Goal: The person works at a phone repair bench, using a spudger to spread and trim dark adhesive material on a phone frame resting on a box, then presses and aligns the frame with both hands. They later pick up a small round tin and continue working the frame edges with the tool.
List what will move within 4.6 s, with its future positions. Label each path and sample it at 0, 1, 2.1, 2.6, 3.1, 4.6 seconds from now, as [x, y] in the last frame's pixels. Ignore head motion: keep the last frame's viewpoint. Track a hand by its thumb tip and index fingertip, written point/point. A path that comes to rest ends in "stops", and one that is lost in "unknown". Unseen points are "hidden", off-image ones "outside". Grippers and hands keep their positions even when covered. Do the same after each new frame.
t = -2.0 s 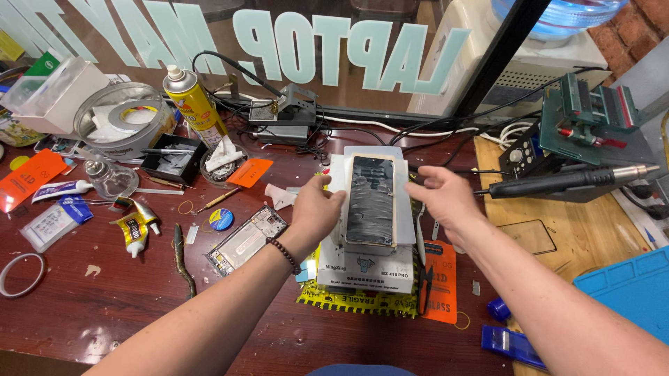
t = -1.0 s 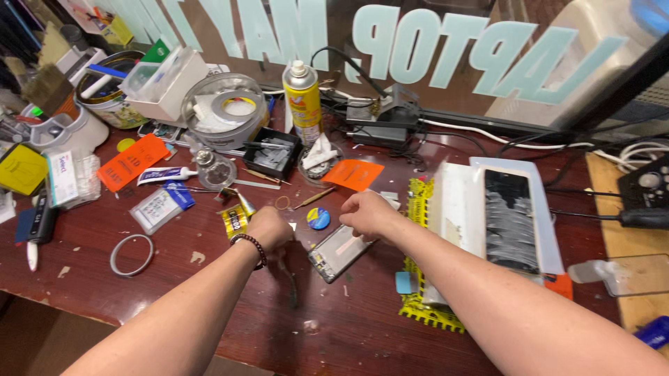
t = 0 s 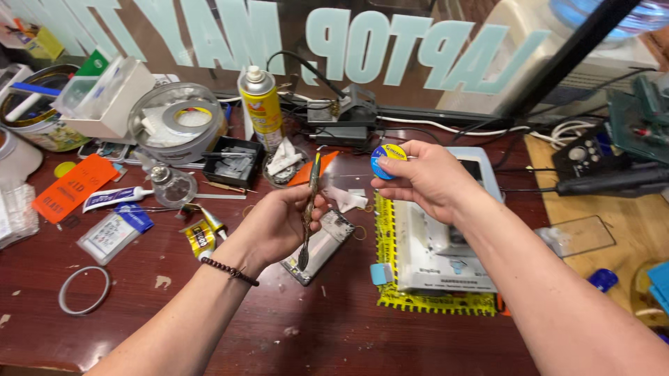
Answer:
dark long-handled tool with yellow tip: [309, 207] [397, 264] [400, 275] [408, 276] [416, 279] [425, 291]
small round blue and yellow tin: [388, 161] [491, 200] [489, 202] [495, 201] [499, 203] [501, 203]
left hand: [307, 184]/[318, 190] [370, 206]/[364, 221] [373, 219]/[363, 229] [380, 222]/[370, 232] [389, 226]/[379, 236] [394, 237]/[386, 250]
right hand: [383, 159]/[383, 160] [462, 186]/[467, 189] [464, 190]/[468, 192] [468, 188]/[473, 191] [474, 192]/[477, 195] [476, 191]/[478, 195]

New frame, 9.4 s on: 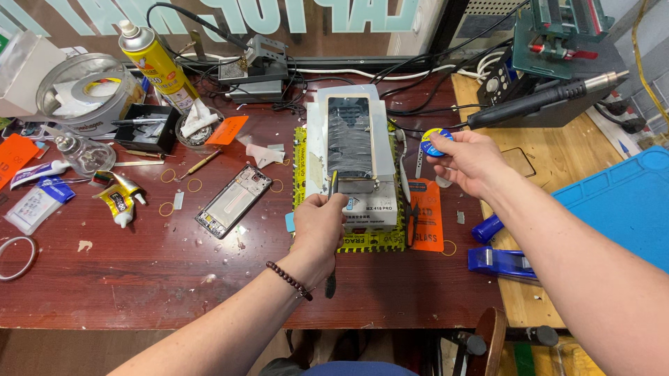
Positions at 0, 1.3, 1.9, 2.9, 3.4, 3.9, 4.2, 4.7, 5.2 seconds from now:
dark long-handled tool with yellow tip: [332, 233] [337, 231] [339, 228] [343, 226] [343, 226] stops
small round blue and yellow tin: [437, 142] [443, 144] [445, 144] [449, 144] [451, 144] stops
left hand: [345, 199]/[337, 208] [351, 197]/[345, 206] [353, 195]/[346, 204] [356, 193]/[350, 202] [357, 193]/[352, 201] stops
right hand: [434, 137]/[438, 141] [440, 138]/[444, 144] [443, 138]/[446, 143] [447, 139]/[451, 144] [449, 139]/[452, 144] stops

